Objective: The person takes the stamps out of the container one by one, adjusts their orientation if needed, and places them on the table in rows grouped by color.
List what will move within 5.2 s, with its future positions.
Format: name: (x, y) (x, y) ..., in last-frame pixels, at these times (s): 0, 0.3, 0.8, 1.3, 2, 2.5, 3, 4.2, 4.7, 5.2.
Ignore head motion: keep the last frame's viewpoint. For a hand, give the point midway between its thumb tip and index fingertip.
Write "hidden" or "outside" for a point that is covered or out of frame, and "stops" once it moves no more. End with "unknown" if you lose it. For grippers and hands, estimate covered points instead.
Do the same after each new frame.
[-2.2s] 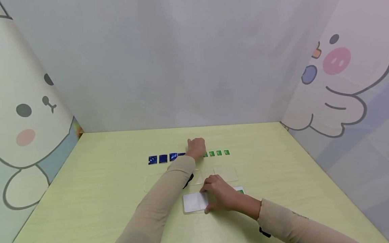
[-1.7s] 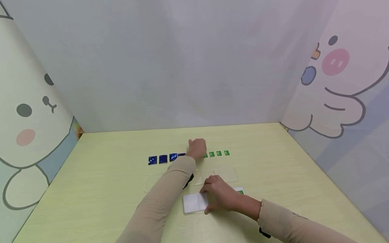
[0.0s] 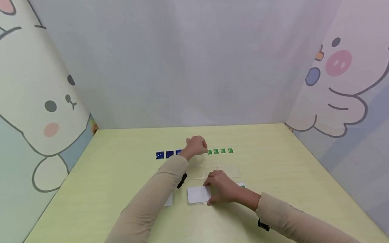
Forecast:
left hand: (207, 152) (207, 153) (207, 153) (208, 156) (210, 160) (210, 163) (211, 165) (218, 168) (222, 170) (225, 175)
right hand: (205, 199) (205, 198) (205, 198) (205, 199) (208, 198) (212, 197) (215, 196) (228, 193) (231, 194) (235, 194)

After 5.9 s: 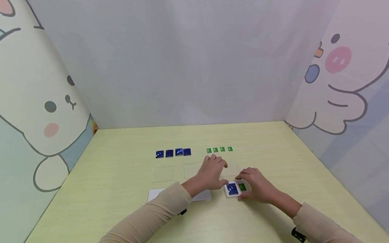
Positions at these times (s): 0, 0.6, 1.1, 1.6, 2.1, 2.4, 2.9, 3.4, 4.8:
left hand: (229, 177) (232, 181) (233, 184) (234, 188) (233, 191) stops

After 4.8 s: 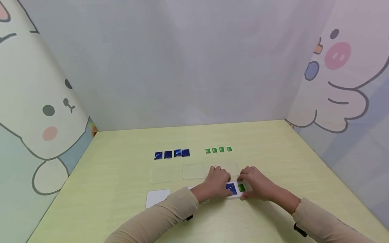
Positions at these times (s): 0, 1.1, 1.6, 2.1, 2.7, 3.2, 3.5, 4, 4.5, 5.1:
blue square stamp: (231, 189) (230, 187) (229, 186) (228, 186) (228, 185) (224, 184) (220, 185) (216, 186) (212, 186) (207, 182)
left hand: (232, 192) (230, 189) (229, 188) (229, 186) (227, 185) (223, 185) (219, 185) (215, 186) (210, 186) (205, 182)

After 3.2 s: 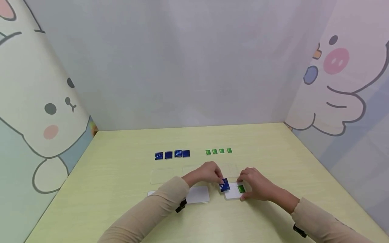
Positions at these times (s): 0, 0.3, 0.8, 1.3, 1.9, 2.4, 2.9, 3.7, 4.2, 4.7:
blue square stamp: (224, 185) (220, 185) (216, 186) (212, 186) (207, 183) (202, 181) (198, 180) (194, 178) (190, 175) (185, 175)
left hand: (223, 185) (219, 186) (216, 187) (211, 187) (205, 183) (201, 181) (196, 180) (191, 177) (187, 175) (182, 174)

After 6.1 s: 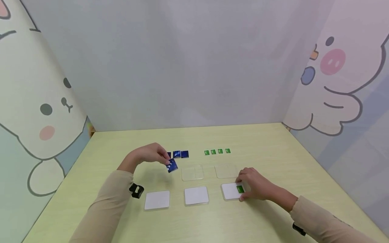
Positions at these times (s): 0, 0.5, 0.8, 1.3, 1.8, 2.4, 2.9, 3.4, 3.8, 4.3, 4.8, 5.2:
blue square stamp: (171, 165) (163, 162) (158, 162) (151, 162) (151, 162) (150, 163) (147, 162) (146, 160) stops
left hand: (167, 165) (160, 161) (154, 162) (147, 162) (147, 162) (145, 163) (143, 161) (141, 160) (141, 159) (141, 158) stops

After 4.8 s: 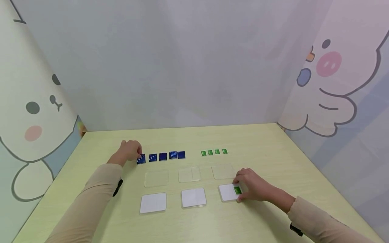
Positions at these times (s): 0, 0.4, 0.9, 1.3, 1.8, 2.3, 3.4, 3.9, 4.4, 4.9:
left hand: (138, 158) (139, 158) (139, 157) (138, 155) (142, 154) (149, 155) (163, 160) (176, 163) (189, 167) (204, 171)

